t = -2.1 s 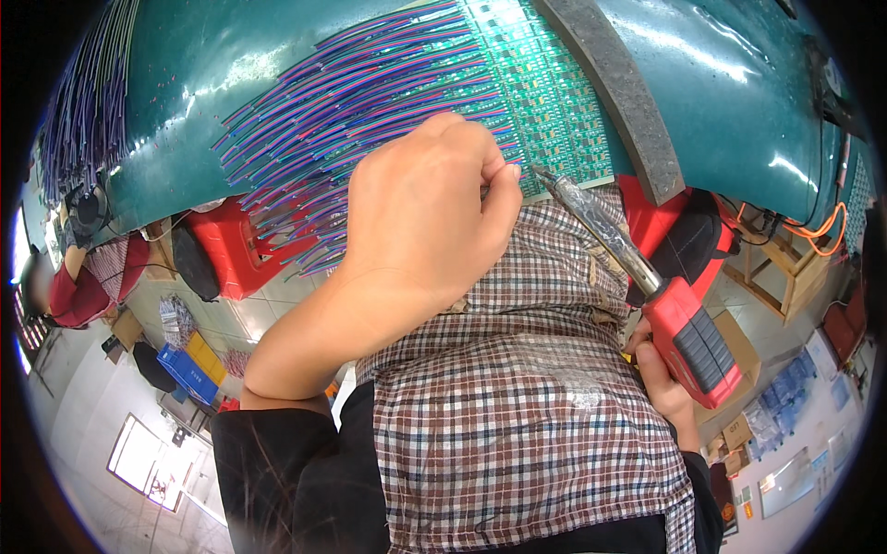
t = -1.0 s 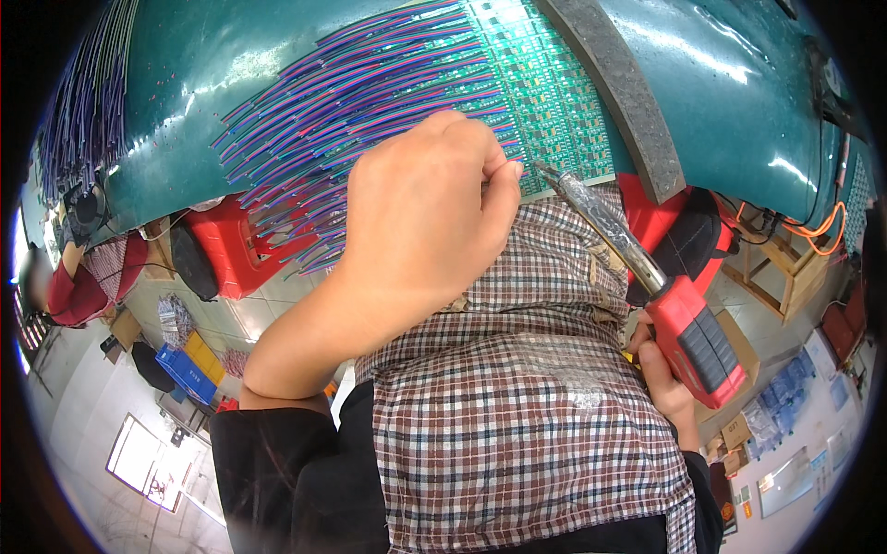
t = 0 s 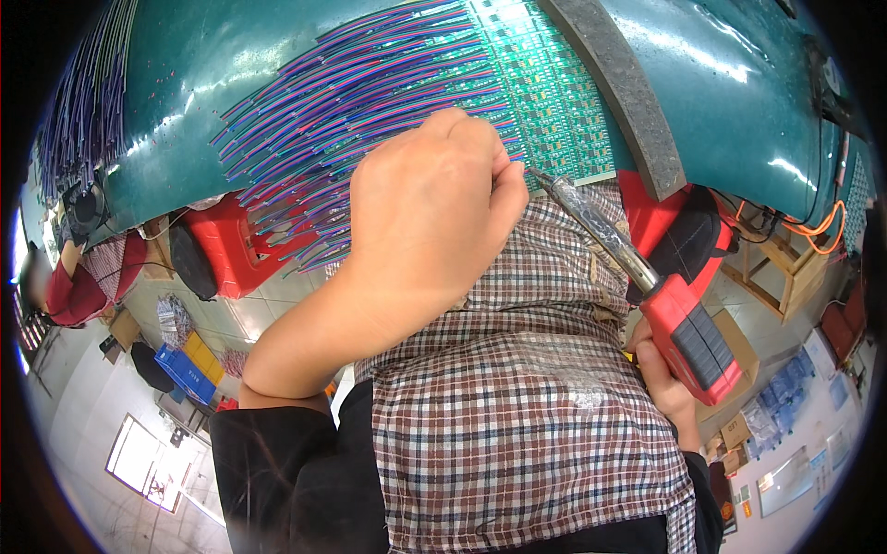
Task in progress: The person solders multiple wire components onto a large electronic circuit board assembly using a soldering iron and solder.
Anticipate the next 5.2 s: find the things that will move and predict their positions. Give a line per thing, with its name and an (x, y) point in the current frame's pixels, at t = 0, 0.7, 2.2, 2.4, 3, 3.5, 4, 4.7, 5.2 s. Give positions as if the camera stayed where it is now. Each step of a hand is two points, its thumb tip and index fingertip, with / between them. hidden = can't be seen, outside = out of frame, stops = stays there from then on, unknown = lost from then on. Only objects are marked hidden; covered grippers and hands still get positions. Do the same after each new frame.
red soldering gun: (661, 296) (663, 301) (681, 294) (682, 297) (663, 298) (664, 297) (658, 299) (660, 304) (664, 307)
multicolored ribbon wire: (518, 159) (518, 160) (399, 222) hidden hidden hidden hidden hidden hidden
multicolored ribbon wire: hidden hidden hidden (479, 59) (520, 169) stops
left hand: (508, 165)/(483, 172) (509, 168)/(483, 172) outside (438, 71)/(437, 57) (512, 175)/(489, 188) stops

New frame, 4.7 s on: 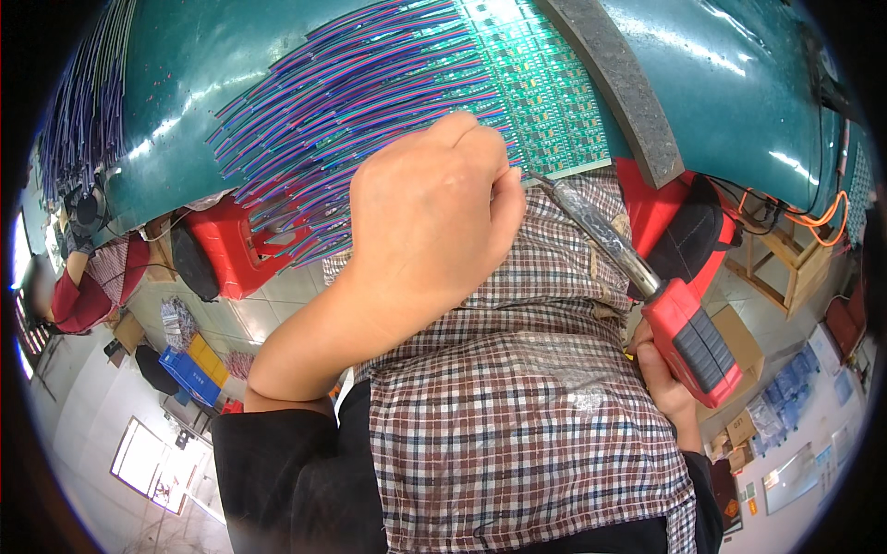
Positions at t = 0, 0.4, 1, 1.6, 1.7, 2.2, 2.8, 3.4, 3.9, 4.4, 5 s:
red soldering gun: (663, 299) (666, 303) (658, 300) (663, 300) (659, 299) (699, 296) hidden (681, 306) (668, 297) (711, 298) hidden
left hand: (505, 170)/(482, 182) (505, 173)/(483, 181) (506, 169)/(478, 176) (506, 170)/(480, 177) (507, 171)/(482, 177) (504, 172)/(479, 179) (506, 193)/(485, 193) (513, 171)/(491, 179) (514, 170)/(492, 179) (513, 171)/(491, 180) (466, 168)/(458, 163)
right hand: (623, 356)/(634, 331) (625, 355)/(636, 328) (624, 356)/(633, 330) (625, 358)/(635, 331) (625, 355)/(634, 330) (648, 342)/(655, 324) (824, 139)/(815, 126) (641, 353)/(654, 328) (627, 351)/(637, 331) (656, 345)/(665, 317) unknown

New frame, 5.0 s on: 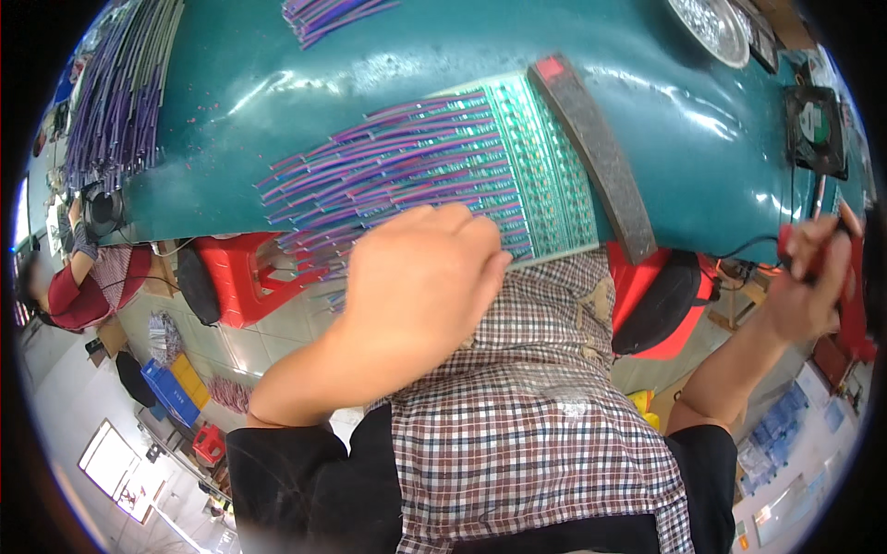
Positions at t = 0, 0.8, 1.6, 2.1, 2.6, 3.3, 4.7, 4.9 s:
red soldering gun: (848, 270) (763, 227) (719, 169) (688, 271) (679, 272) (678, 282) (680, 283) (691, 286)
multicolored ribbon wire: hidden (424, 29) (459, 97) (481, 145) (489, 147) stops
left hand: (476, 241)/(471, 237) (407, 47)/(390, 39) (518, 168)/(511, 158) (510, 131)/(482, 137) (513, 132)/(485, 138) (514, 137)/(485, 144) stops
right hand: (828, 222)/(823, 182) (715, 292)/(714, 250) (646, 244)/(704, 210) (645, 340)/(655, 296) (642, 337)/(646, 324) (650, 342)/(654, 337) (649, 342)/(651, 340) (652, 342)/(658, 339)

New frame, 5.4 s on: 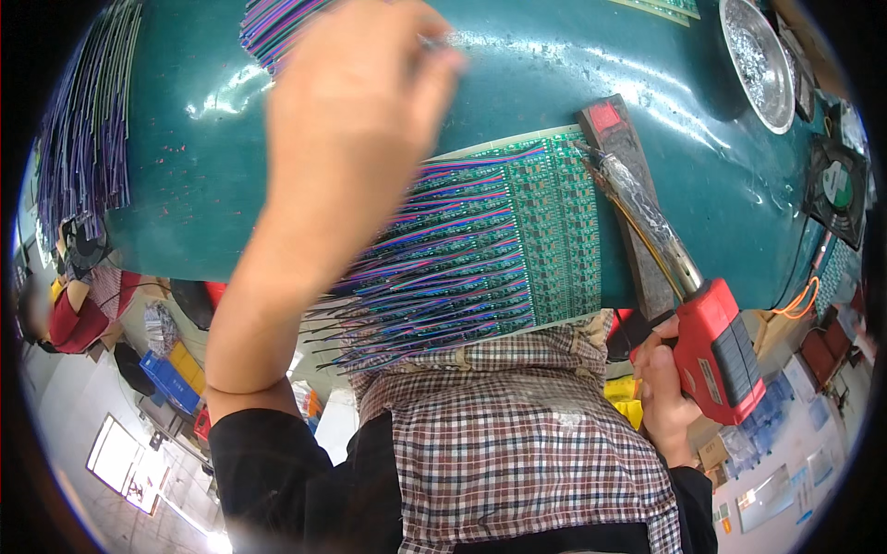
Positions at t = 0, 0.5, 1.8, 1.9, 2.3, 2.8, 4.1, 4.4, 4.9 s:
red soldering gun: (700, 299) (699, 298) (696, 292) (695, 293) (693, 293) (672, 291) (666, 298) (681, 301) (662, 300)
small bunch of blue ribbon wires: hidden (395, 49) (350, 81) stops
multicolored ribbon wire: hidden hidden (498, 98) (506, 129) (408, 106) stops
multicolored ribbon wire: hidden hidden (443, 129) (458, 143) (487, 167) (480, 171) stops
left hand: (441, 58)/(421, 40) (387, 62)/(365, 52) (449, 120)/(445, 106) (460, 142)/(460, 126) (495, 166)/(488, 154) (509, 159)/(477, 161) (503, 158)/(469, 161) stops
right hand: (646, 350)/(656, 328) (645, 347)/(655, 327) (639, 345)/(654, 319) (638, 346)/(652, 320) (637, 347)/(652, 320) (627, 350)/(637, 320) (632, 352)/(636, 352) stops

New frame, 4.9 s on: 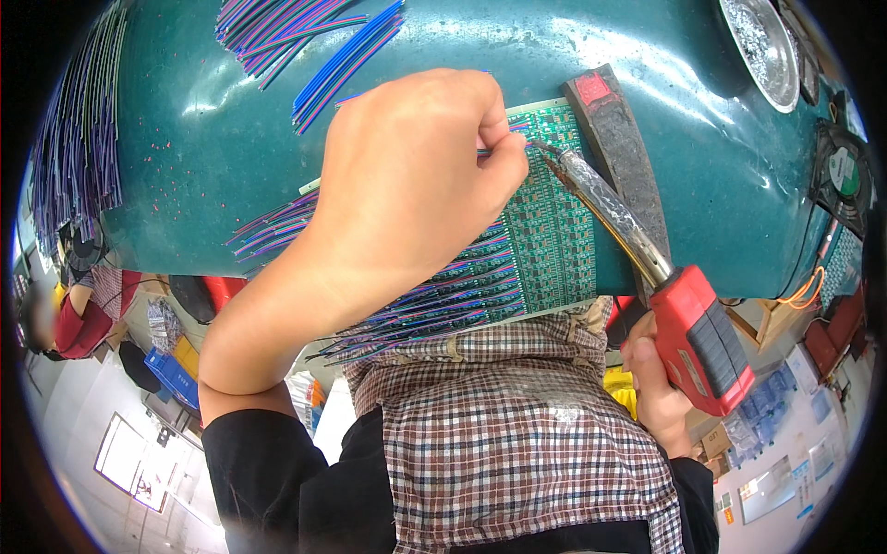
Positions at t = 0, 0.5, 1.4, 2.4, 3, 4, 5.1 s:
red soldering gun: (672, 288) (678, 293) (707, 293) (675, 299) (659, 288) (671, 296) (668, 301)
multicolored ribbon wire: (485, 152) (485, 154) (422, 164) hidden hidden hidden hidden
multicolored ribbon wire: hidden hidden hidden (484, 179) (523, 157) (527, 156) (483, 168)
left hand: (504, 138)/(472, 140) (502, 141)/(471, 142) (366, 32)/(348, 22) (507, 165)/(479, 169) (508, 150)/(476, 158) (511, 149)/(479, 154) (509, 159)/(481, 155)
right hand: (641, 343)/(642, 343) (637, 343)/(641, 342) (651, 342)/(655, 339) (615, 355)/(626, 335) (607, 347)/(619, 324) (614, 353)/(629, 329) (608, 363)/(623, 337)

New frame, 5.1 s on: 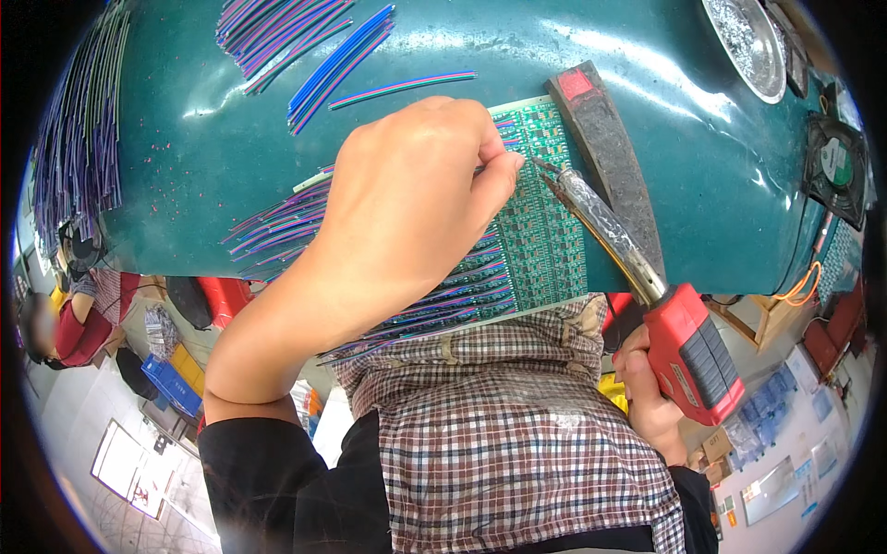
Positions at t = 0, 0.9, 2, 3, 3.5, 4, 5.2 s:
red soldering gun: (667, 305) (667, 308) (689, 308) (660, 300) (663, 303) (667, 306) (680, 311)
multicolored ribbon wire: (402, 84) (402, 84) (499, 81) (524, 163) (524, 163) hidden (519, 151)
left hand: (505, 161)/(477, 157) (504, 160)/(478, 156) (458, 91)/(442, 86) (504, 160)/(474, 169) (505, 158)/(473, 167) unknown
right hand: (606, 367)/(621, 341) (617, 361)/(627, 348) (636, 354)/(642, 350) (604, 359)/(616, 338) (604, 361)/(617, 340) (623, 359)/(629, 350) (626, 357)/(639, 344)

